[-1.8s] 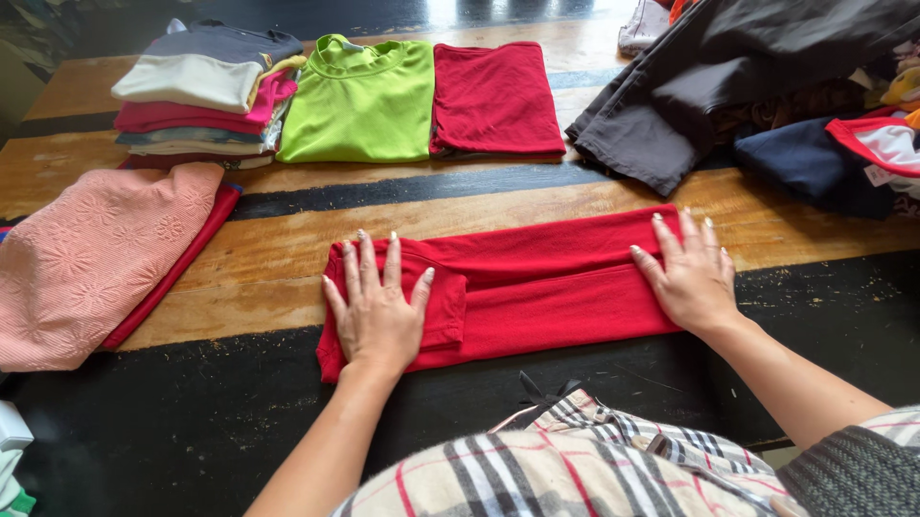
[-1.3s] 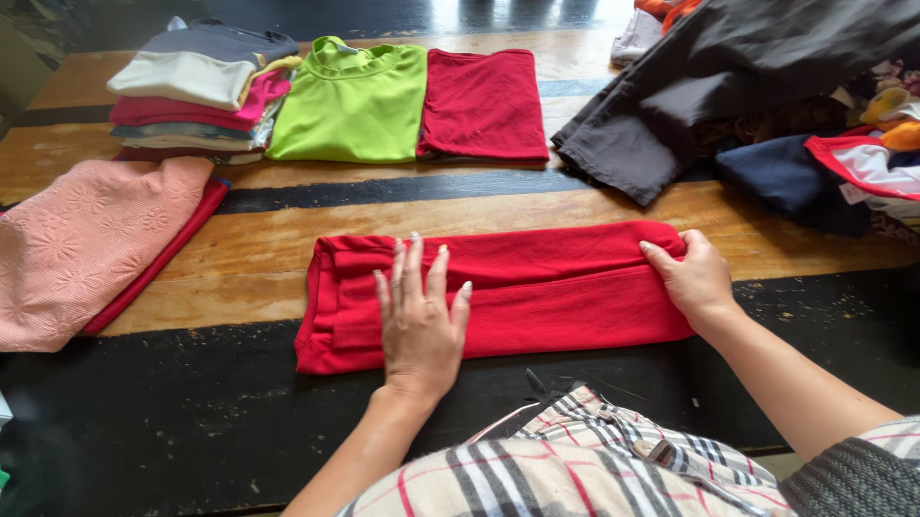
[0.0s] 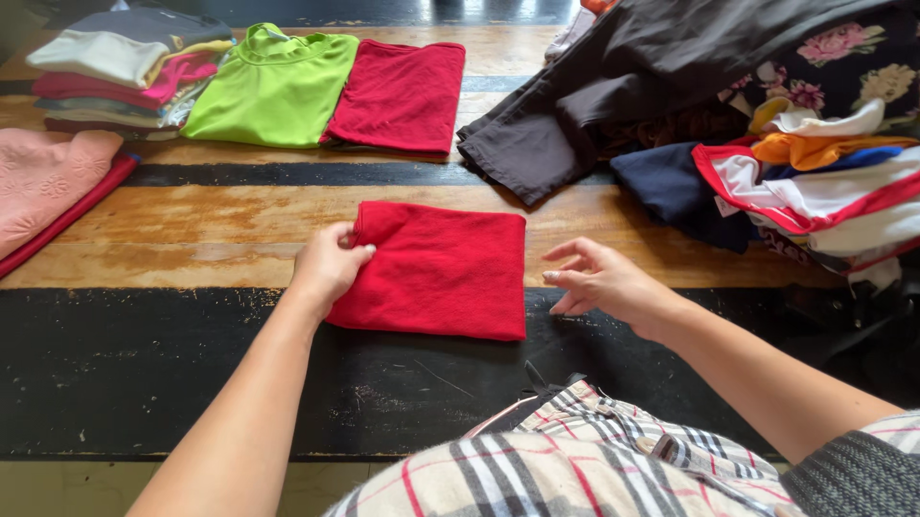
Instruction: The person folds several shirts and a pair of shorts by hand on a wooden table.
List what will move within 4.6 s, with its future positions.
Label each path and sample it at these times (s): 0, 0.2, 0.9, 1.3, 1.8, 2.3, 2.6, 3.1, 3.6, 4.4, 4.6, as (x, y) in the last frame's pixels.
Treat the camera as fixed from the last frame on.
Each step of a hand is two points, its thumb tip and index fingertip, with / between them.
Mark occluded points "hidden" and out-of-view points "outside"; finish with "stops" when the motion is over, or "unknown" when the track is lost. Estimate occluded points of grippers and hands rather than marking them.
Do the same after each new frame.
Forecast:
red crew-neck T-shirt: (434, 270) (435, 270) (441, 277) (436, 245) (430, 148) (422, 250) (435, 245) (430, 256) (432, 270) (321, 225) (354, 176)
left hand: (376, 248)/(367, 228) (371, 246)/(337, 217) (488, 242)/(512, 210) (464, 192)/(464, 172) (371, 157)/(363, 140) (394, 258)/(396, 222) (420, 290)/(424, 243) (369, 305)/(379, 282) (398, 257)/(394, 240) (258, 235)/(280, 195) (294, 182)/(314, 149)
right hand: (548, 273)/(547, 259) (542, 270)/(539, 267) (501, 297)/(519, 296) (505, 274)/(515, 272) (488, 217)/(488, 201) (450, 281)/(455, 241) (432, 299)/(441, 249) (482, 245)/(510, 211) (460, 280)/(478, 267) (370, 235)/(380, 200) (402, 186)/(403, 156)

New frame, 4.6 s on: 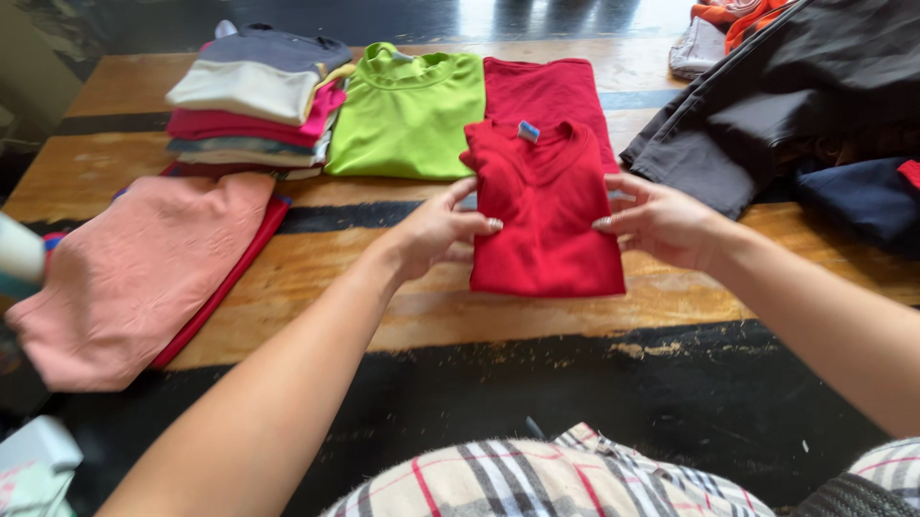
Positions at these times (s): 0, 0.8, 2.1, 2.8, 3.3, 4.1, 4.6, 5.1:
red crew-neck T-shirt: (543, 210) (548, 92) (593, 106) stops
navy blue shorts: (862, 204) (862, 204) (862, 204) outside (812, 250) (631, 337) (617, 300) (634, 315)
left hand: (493, 223)/(488, 179) (508, 128)/(487, 105) outside outside/(867, 200) (655, 272)/(656, 250) (544, 399)/(527, 366) (397, 269)/(393, 266) (664, 374)/(636, 318)
right hand: (603, 221)/(587, 184) (593, 127)/(611, 90) outside outside outside (742, 295)/(719, 272) (759, 181)/(755, 177) (683, 389)/(671, 328)

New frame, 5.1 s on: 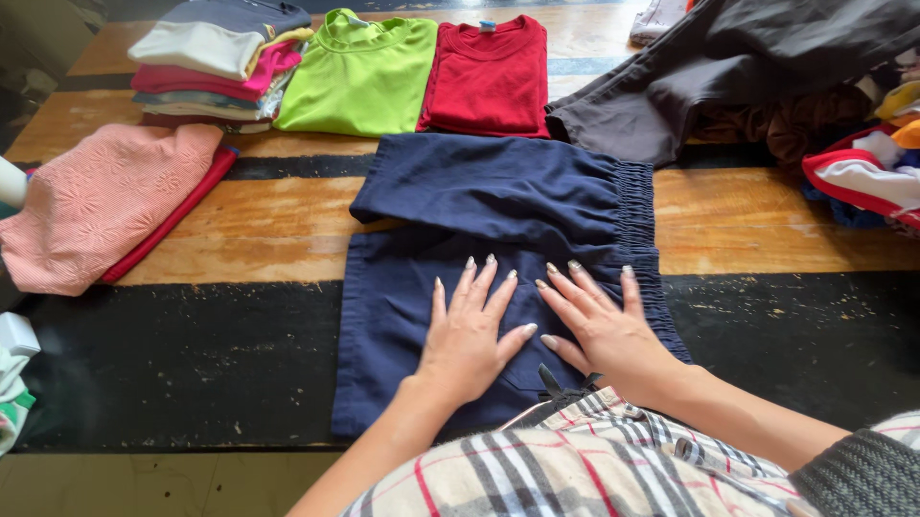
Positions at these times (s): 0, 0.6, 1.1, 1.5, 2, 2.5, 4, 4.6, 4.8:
navy blue shorts: (503, 266) (507, 263) (520, 286) (556, 127) (542, 219) (570, 255) (574, 236) (556, 227) (561, 229)
left hand: (523, 321)/(504, 268) (478, 229)/(437, 213) (478, 230)/(456, 229) (472, 63)/(440, 6) (486, 285)/(494, 266) (470, 293)/(486, 301) (483, 142)/(474, 138) (408, 236)/(405, 237) (430, 242)/(399, 231)
right hand: (551, 339)/(544, 281) (644, 260)/(654, 254) (660, 263)/(664, 241) (756, 101)/(796, 30) (709, 263)/(710, 241) (750, 296)/(749, 257) (749, 228)/(749, 229) (731, 269)/(724, 260) (701, 264)/(723, 246)

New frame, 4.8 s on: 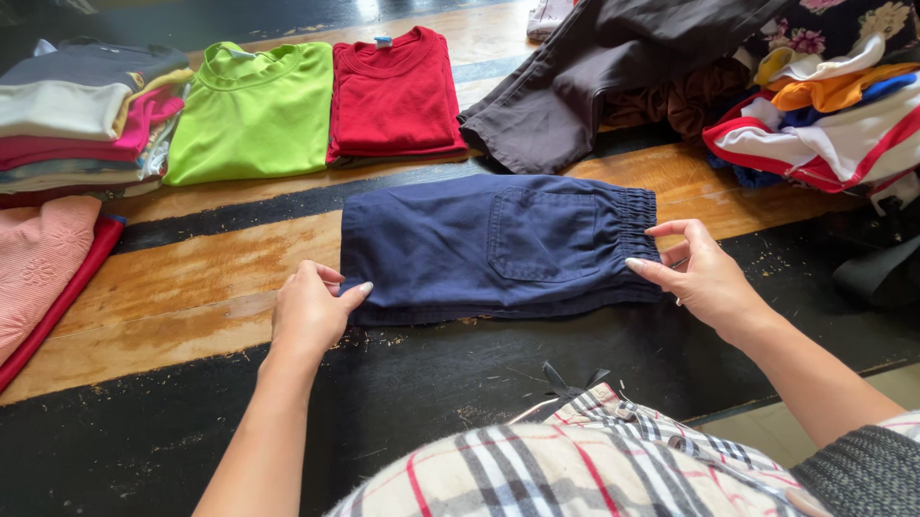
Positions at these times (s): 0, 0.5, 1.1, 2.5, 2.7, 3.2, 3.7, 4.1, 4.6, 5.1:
navy blue shorts: (499, 248) (506, 250) (514, 300) (487, 70) (465, 202) (498, 240) (494, 269) (499, 275) (485, 271) (480, 70)
left hand: (366, 286)/(331, 280) (334, 308)/(321, 297) (477, 329)/(481, 371) (361, 109)/(321, 78) (414, 248)/(411, 236) (416, 251)/(393, 258) (402, 248)/(368, 251) (405, 239)/(381, 245) (402, 211)/(389, 217) outside/(293, 28)
right hand: (638, 262)/(654, 239) (660, 273)/(654, 250) (650, 278)/(637, 255) (611, 112)/(608, 72) (586, 220)/(574, 214) (592, 248)/(577, 227) (573, 253)/(596, 225) (579, 222)/(588, 214) (571, 211)/(562, 208) (648, 2)/(675, 15)

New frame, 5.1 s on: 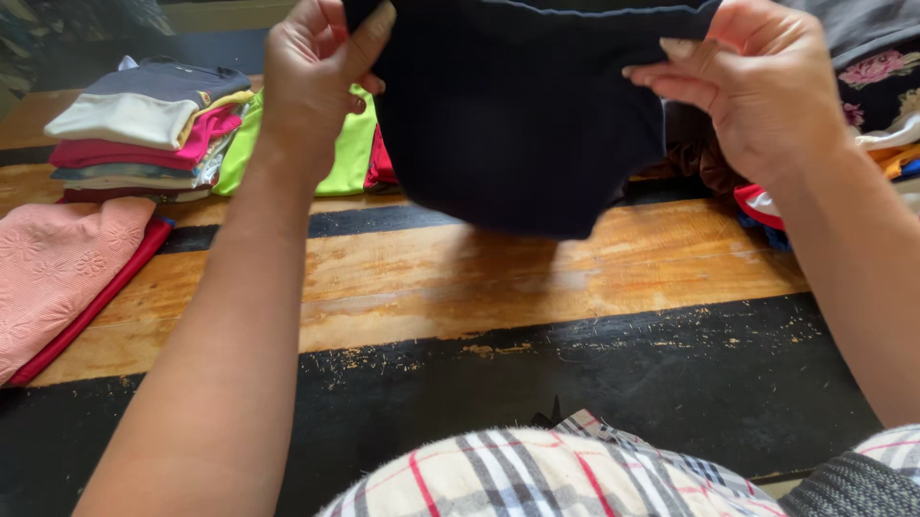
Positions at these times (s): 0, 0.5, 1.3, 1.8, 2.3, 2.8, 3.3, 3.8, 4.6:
navy blue shorts: (517, 108) (496, 282) (457, 351) (481, 350) (483, 343) (515, 305) (528, 201) (515, 296) (518, 317)
left hand: (396, 38)/(354, 60) (362, 301)/(370, 309) (357, 353)/(341, 381) (381, 363)/(383, 381) (419, 303)/(395, 315) (398, 233)/(411, 243) (416, 279)/(419, 278) (448, 342)/(420, 347) (413, 339)/(419, 344)
right hand: (679, 58)/(704, 72) (610, 279)/(576, 268) (529, 375)/(527, 364) (585, 362)/(593, 359) (555, 332)/(577, 339) (643, 228)/(640, 230) (646, 266)/(651, 260) (594, 313)/(608, 312) (600, 302)/(601, 309)

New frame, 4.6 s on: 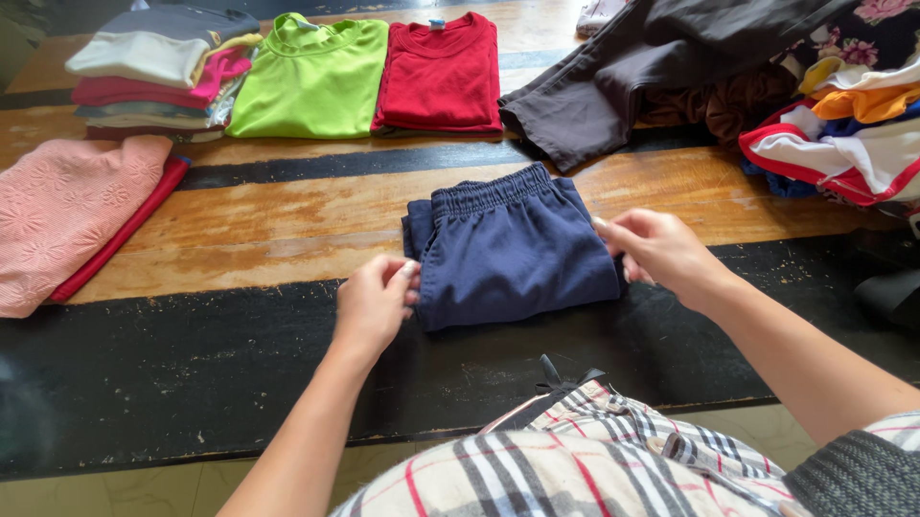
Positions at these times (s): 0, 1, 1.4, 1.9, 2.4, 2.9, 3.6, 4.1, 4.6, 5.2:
navy blue shorts: (515, 250) (527, 251) (519, 279) (515, 234) (481, 220) (484, 223) (471, 231) (311, 176) (296, 250) (5, 169)
left hand: (415, 268)/(420, 275) (466, 244)/(441, 232) (453, 294)/(411, 268) (459, 224)/(441, 217) (399, 237)/(408, 215) (494, 246)/(468, 204) (422, 190)/(422, 198) (199, 230)/(211, 184) (234, 262)/(218, 260) outside
right hand: (594, 236)/(596, 245) (581, 230)/(576, 216) (573, 258)/(582, 241) (592, 213)/(595, 200) (584, 221)/(578, 212) (527, 249)/(544, 195) (538, 225)/(561, 216) (427, 194)/(413, 157) (348, 252)/(368, 247) (109, 127)/(125, 106)

